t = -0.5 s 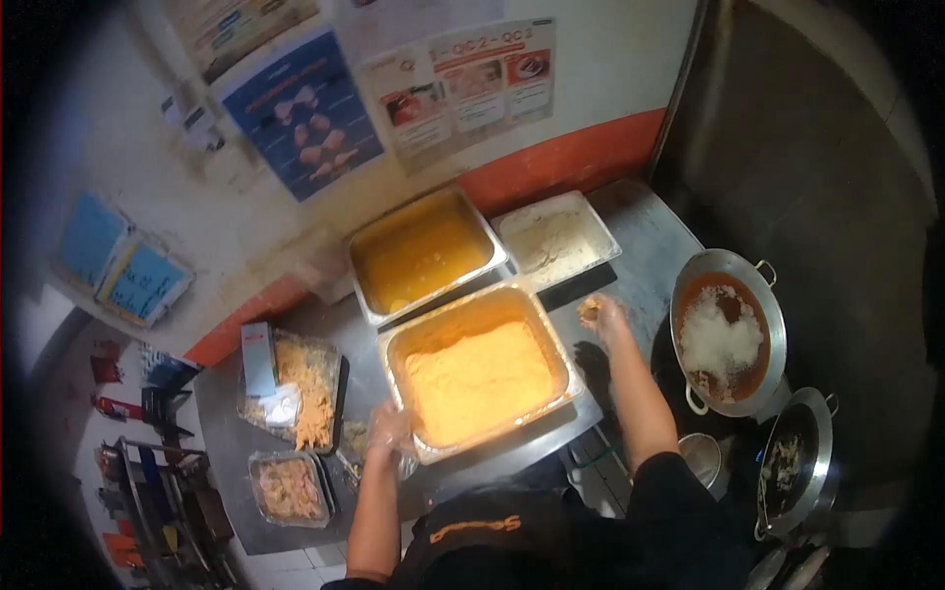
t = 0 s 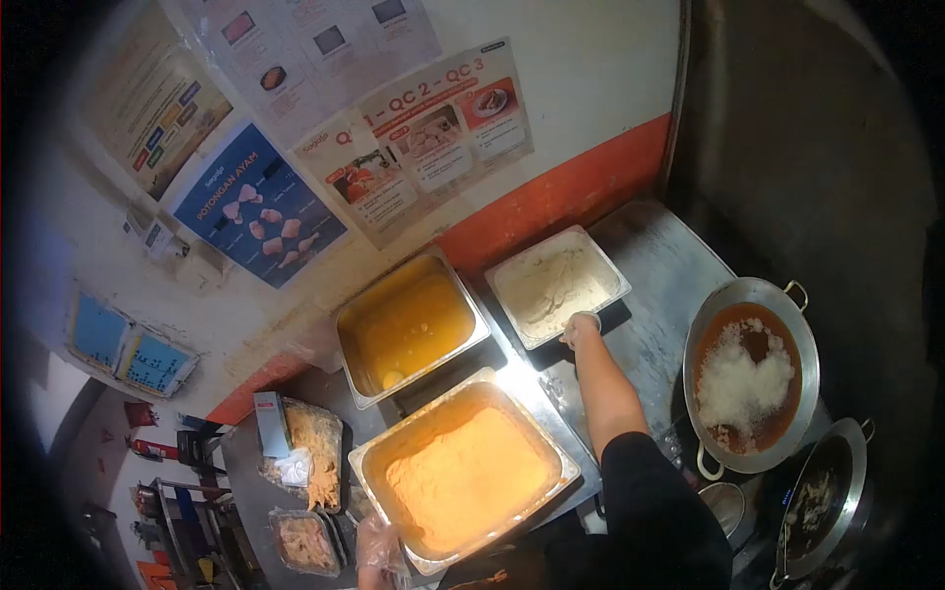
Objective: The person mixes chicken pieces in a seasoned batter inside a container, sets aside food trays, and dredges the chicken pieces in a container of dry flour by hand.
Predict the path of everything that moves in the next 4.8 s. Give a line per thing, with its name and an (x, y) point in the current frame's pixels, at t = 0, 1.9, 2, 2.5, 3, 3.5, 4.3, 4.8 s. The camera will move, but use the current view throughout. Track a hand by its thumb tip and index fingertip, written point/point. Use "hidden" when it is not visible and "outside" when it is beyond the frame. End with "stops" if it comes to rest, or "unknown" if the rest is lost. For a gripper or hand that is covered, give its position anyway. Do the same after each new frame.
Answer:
steel pan of orange seasoned flour: (464, 471) (546, 291) (551, 299) stops
steel pan of white flour: (558, 286) (632, 375) (608, 389) (461, 466) (435, 460) stops
floury clear plastic glove: (549, 294) (607, 367) (591, 374) (441, 463) (383, 478) (426, 449) (392, 508) (396, 507)
left hand: (398, 525)/(399, 516) (537, 342)/(537, 335) (510, 376)/(521, 366) (378, 501)/(385, 487) (338, 519)/(324, 493) (424, 443)/(421, 435) (380, 492)/(376, 482) (388, 496)/(385, 479)
right hand: (567, 316)/(566, 319) (726, 445)/(721, 437) (688, 454)/(690, 446) (499, 515)/(504, 512) (459, 545)/(458, 530) (480, 539)/(481, 512) (435, 475)/(430, 468) (416, 493)/(417, 466)

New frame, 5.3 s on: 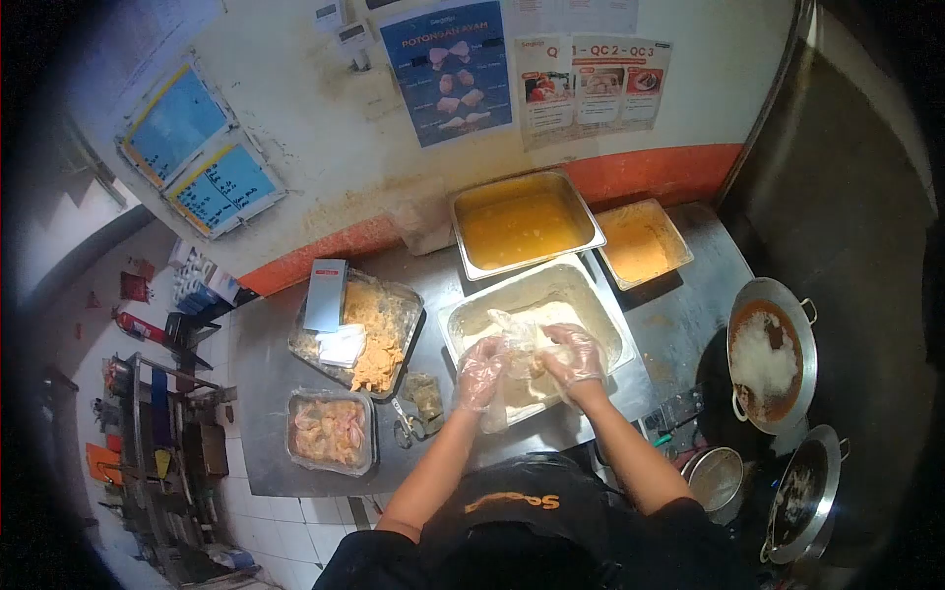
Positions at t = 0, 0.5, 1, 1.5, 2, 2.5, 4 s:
left hand: (508, 355)/(507, 344) (500, 355)/(498, 347) (495, 332)/(503, 327) (507, 331)/(511, 329) (518, 354)/(514, 335) (515, 346)/(508, 328) (497, 367)/(503, 353)
right hand: (543, 353)/(548, 330) (543, 340)/(540, 334) (544, 339)/(540, 336) (551, 323)/(547, 324) (544, 335)/(545, 344) (527, 367)/(525, 359) (520, 330)/(524, 325)

